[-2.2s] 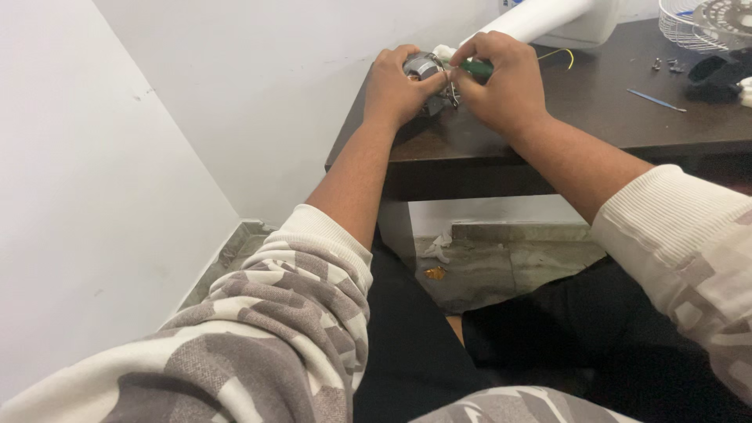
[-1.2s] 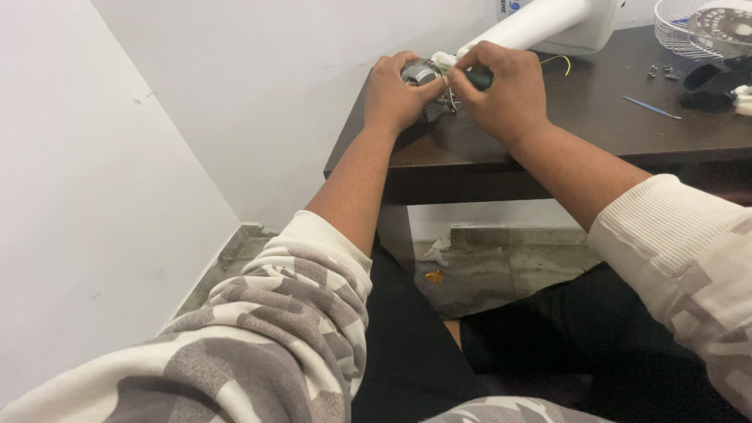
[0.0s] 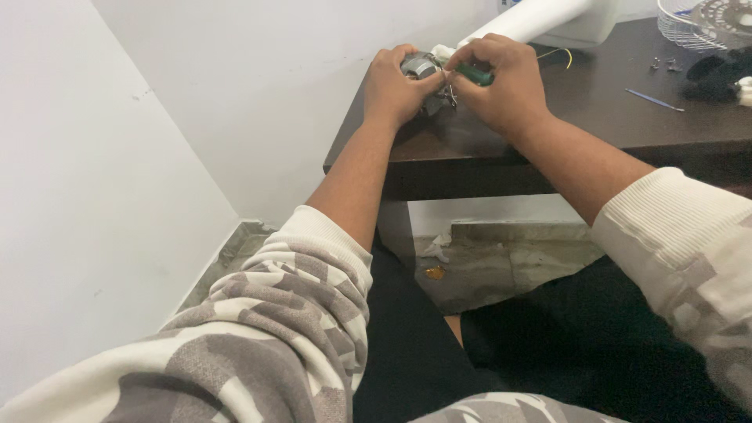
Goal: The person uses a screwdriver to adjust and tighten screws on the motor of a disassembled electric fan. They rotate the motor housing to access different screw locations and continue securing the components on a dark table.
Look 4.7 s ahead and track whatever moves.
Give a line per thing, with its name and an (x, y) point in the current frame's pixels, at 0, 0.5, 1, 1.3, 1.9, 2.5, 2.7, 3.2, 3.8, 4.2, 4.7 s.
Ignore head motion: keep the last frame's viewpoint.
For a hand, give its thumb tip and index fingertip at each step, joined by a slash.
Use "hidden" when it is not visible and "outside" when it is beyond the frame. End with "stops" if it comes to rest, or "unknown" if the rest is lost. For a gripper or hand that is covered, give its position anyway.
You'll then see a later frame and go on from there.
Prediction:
green-handled screwdriver: (472, 73) (473, 69) (468, 84) (465, 92) (459, 109) stops
left hand: (445, 77)/(414, 53) (443, 78)/(411, 54) (443, 80)/(417, 39) (444, 78)/(414, 37) (428, 71)/(404, 28) (429, 68)/(406, 28) (431, 71)/(409, 28) (437, 74)/(414, 28) (436, 73)/(415, 31) (437, 73)/(415, 31) (435, 80)/(413, 42)
right hand: (452, 76)/(456, 67) (450, 69)/(452, 57) (466, 88)/(481, 87) (456, 81)/(466, 79) (438, 55)/(447, 61) (450, 51)/(448, 50) (443, 52)/(452, 55) (442, 51)/(451, 55) (445, 50)/(455, 53) (442, 59)/(458, 55) (443, 73)/(464, 82)

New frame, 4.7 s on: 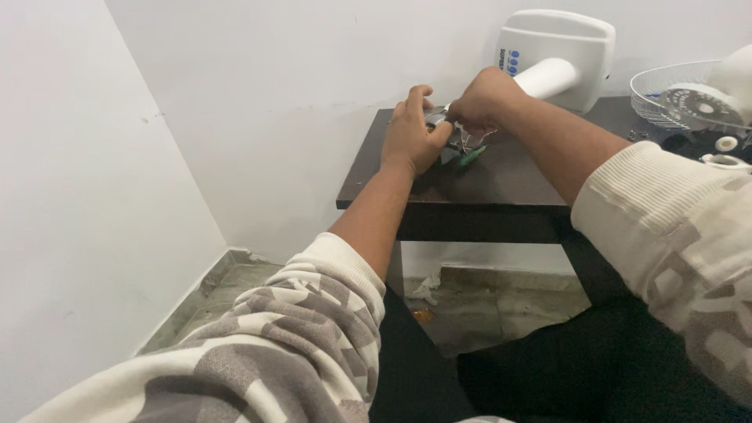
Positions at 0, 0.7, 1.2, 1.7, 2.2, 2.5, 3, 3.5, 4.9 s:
left hand: (444, 125)/(428, 90) (434, 103)/(425, 101) (433, 115)/(437, 109) (438, 118)/(440, 115) (437, 118)/(438, 113) stops
right hand: (452, 119)/(471, 129) (453, 110)/(462, 120) (482, 123)/(479, 118) (449, 136)/(455, 119) (451, 129)/(457, 116) (452, 128)/(458, 119) (452, 125)/(462, 110) (453, 123)/(460, 119) (464, 126)/(453, 118)

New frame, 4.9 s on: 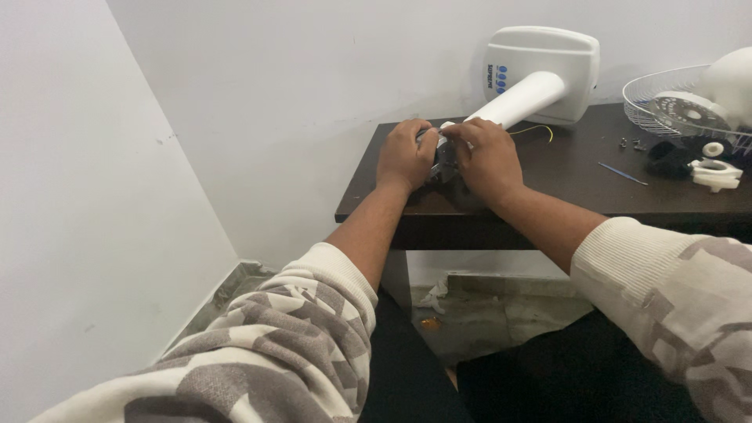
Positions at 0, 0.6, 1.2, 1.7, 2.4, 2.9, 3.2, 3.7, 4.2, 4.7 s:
left hand: (430, 132)/(427, 129) (429, 133)/(427, 131) (432, 131)/(429, 128) (429, 127)/(429, 127) (420, 119)/(424, 126) stops
right hand: (456, 140)/(446, 133) (451, 137)/(452, 129) (452, 137)/(457, 133) (452, 138)/(454, 131) (451, 136)/(457, 135) (453, 136)/(461, 136) (454, 134)/(462, 133) (466, 133)/(473, 134) (567, 129)/(576, 135) (631, 166)/(642, 163)

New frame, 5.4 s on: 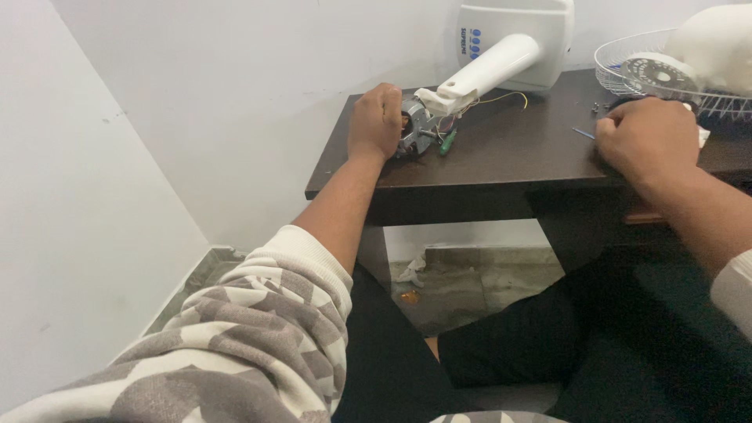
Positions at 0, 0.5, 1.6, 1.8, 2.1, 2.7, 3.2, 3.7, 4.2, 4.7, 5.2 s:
green-handled screwdriver: (448, 141) hidden (425, 125) (428, 127) (436, 128) (443, 128) (433, 126) (433, 125) (432, 125) (439, 119) (429, 122)
right hand: (606, 120)/(611, 121) (442, 145)/(447, 129) (429, 120)/(433, 140) (430, 122)/(432, 146) (435, 123)/(438, 142) (434, 127)/(439, 140) (438, 116)/(437, 142) (441, 115)/(442, 143) (437, 116)/(438, 136) (425, 126)/(429, 113) (432, 123)/(440, 119)

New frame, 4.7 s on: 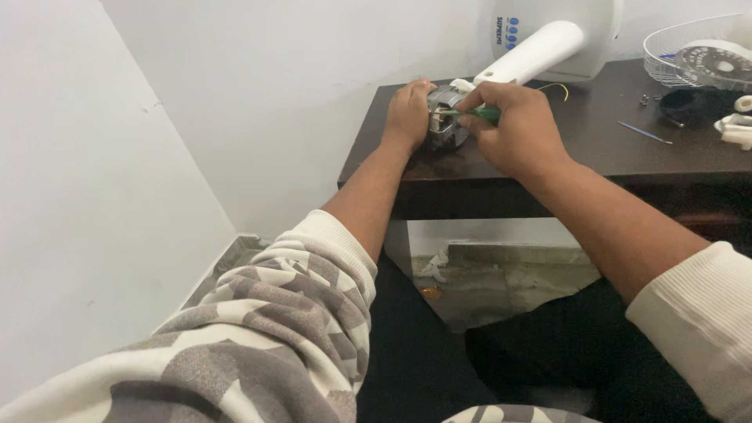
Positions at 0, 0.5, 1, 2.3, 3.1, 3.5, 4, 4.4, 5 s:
left hand: (421, 83)/(432, 92) (418, 81)/(431, 91) (416, 83)/(430, 93) (417, 79)/(419, 86) (421, 108)/(412, 97) (441, 119)/(408, 97) (440, 113)/(411, 100) stops
right hand: (459, 120)/(464, 107) (466, 118)/(475, 113) (460, 125)/(460, 120) (477, 110)/(467, 111) (475, 100)/(471, 103) (478, 92)/(469, 104) (482, 85)/(471, 100) (466, 107)/(464, 102) (465, 98)/(460, 106)

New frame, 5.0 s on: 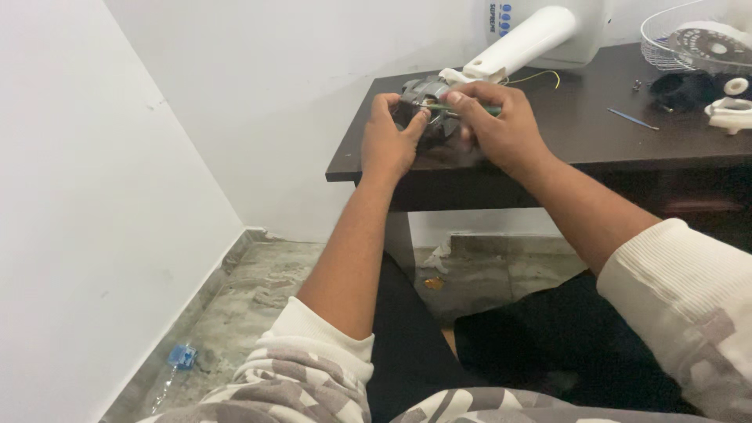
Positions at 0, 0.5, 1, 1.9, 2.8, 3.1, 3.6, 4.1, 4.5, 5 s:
right hand: (453, 102)/(448, 110) (452, 102)/(452, 116) (455, 102)/(454, 115) (448, 124)/(453, 117) (456, 111)/(463, 113) (456, 110)/(458, 104) (463, 109)/(465, 113) (463, 105)/(468, 107) (460, 102)/(465, 109) (458, 110)/(462, 107)

